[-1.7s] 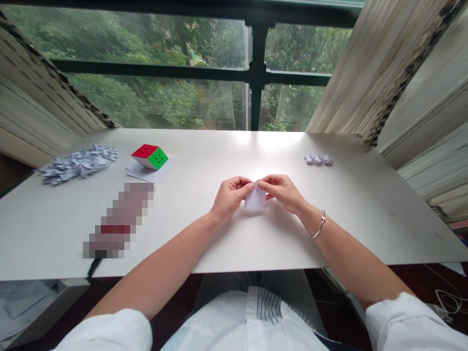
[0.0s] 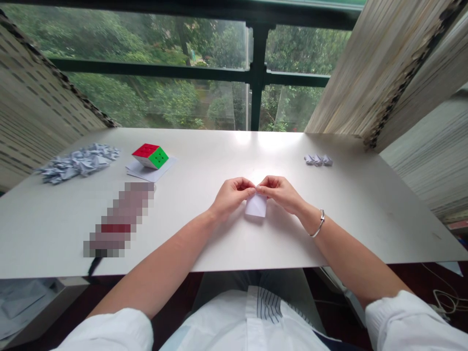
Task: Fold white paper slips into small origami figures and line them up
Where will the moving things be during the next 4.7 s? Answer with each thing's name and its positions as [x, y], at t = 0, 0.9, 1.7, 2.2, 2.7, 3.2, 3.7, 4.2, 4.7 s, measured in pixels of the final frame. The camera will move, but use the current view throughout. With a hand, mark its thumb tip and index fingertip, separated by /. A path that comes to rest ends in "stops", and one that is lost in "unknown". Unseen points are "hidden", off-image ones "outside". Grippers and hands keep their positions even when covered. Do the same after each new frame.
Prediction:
partly folded white paper slip: [256, 203] [251, 202] [253, 198] [254, 198] [256, 194] [254, 191] stops
left hand: [259, 191]/[255, 191] [255, 185]/[251, 188] [255, 183]/[252, 187] [256, 184]/[251, 188] [257, 190]/[255, 179] [256, 186]/[254, 176] [255, 186]/[253, 178] [250, 178]/[247, 180] [252, 180]/[250, 179]
right hand: [255, 191]/[260, 191] [255, 189]/[261, 196] [259, 187]/[264, 193] [259, 187]/[263, 194] [262, 182]/[269, 192] [261, 185]/[261, 182] [261, 177]/[263, 185] [260, 178]/[261, 182] [258, 184]/[257, 183]

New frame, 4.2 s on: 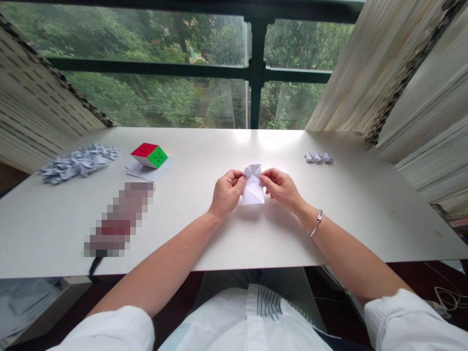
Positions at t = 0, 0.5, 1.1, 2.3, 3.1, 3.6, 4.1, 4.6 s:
partly folded white paper slip: [253, 186] [254, 188] [256, 193] [257, 198] [264, 197] [258, 198] [256, 193] [255, 193]
left hand: [249, 177]/[246, 179] [251, 179]/[249, 178] [257, 183]/[254, 183] [258, 187]/[254, 188] [260, 191]/[257, 188] [258, 185]/[253, 189] [254, 180]/[250, 185] [254, 181]/[250, 186]
right hand: [259, 177]/[261, 181] [257, 183]/[257, 182] [260, 182]/[260, 185] [258, 185]/[259, 188] [264, 181]/[264, 184] [260, 183]/[259, 185] [263, 181]/[257, 170] [262, 182]/[263, 178]

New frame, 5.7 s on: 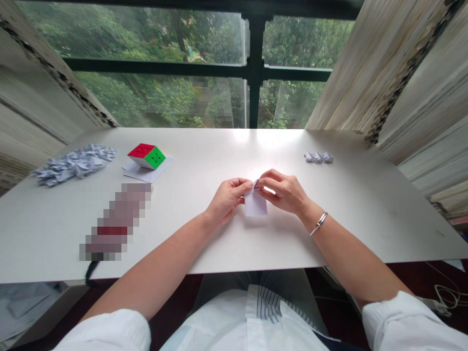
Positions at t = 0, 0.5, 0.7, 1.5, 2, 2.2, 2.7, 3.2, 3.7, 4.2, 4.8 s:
partly folded white paper slip: [255, 200] [256, 193] [255, 192] [255, 193] [262, 193] [257, 190] [255, 190] [252, 188] [250, 189] [253, 197] [262, 202]
left hand: [255, 183]/[254, 187] [253, 182]/[251, 179] [251, 180]/[249, 178] [251, 182]/[247, 180] [259, 190]/[253, 183] [256, 184]/[250, 182] [250, 181]/[248, 179] [248, 178]/[245, 175] [248, 181]/[243, 178] [255, 189]/[251, 185] [260, 196]/[253, 193]
right hand: [259, 190]/[255, 188] [255, 188]/[255, 183] [255, 188]/[253, 182] [258, 185]/[252, 182] [259, 182]/[262, 176] [257, 183]/[262, 173] [257, 185]/[258, 182] [257, 184]/[258, 181] [264, 179]/[257, 186] [258, 188]/[259, 192] [263, 185]/[264, 189]

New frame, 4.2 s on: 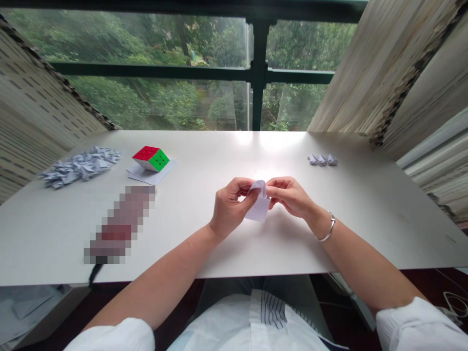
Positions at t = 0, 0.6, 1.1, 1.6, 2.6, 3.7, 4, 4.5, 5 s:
partly folded white paper slip: [258, 201] [268, 206] [267, 203] [258, 207] [257, 203] [257, 202] [258, 197] [257, 197] [262, 202]
left hand: [261, 193]/[256, 188] [266, 200]/[259, 196] [258, 195]/[257, 196] [258, 188]/[254, 187] [262, 195]/[255, 190] [260, 186]/[255, 186] [259, 184]/[256, 187] [257, 183]/[254, 188] [260, 202]/[253, 195]
right hand: [264, 192]/[264, 195] [268, 188]/[270, 193] [265, 190]/[267, 194] [263, 189]/[264, 188] [266, 192]/[264, 188] [265, 189]/[265, 187] [263, 189]/[262, 178] [262, 189]/[264, 189] [270, 202]/[269, 200]

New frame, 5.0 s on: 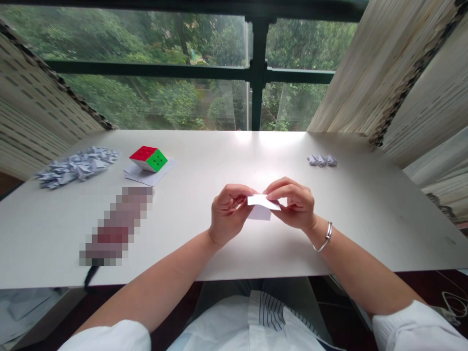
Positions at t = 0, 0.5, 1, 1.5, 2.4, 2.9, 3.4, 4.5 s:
partly folded white paper slip: [261, 205] [262, 206] [261, 203] [263, 194] [260, 204] stops
left hand: [259, 204]/[252, 197] [259, 209]/[253, 207] [254, 192]/[247, 192] [260, 193]/[256, 192] [256, 189]/[253, 191] [257, 189]/[253, 194] [254, 185]/[255, 186] [257, 189]/[254, 192]
right hand: [269, 204]/[268, 203] [273, 203]/[268, 208] [264, 194]/[266, 194] [267, 180]/[269, 191] [258, 193]/[262, 197] [258, 193]/[260, 192] [261, 196]/[254, 192] [257, 190]/[263, 195]

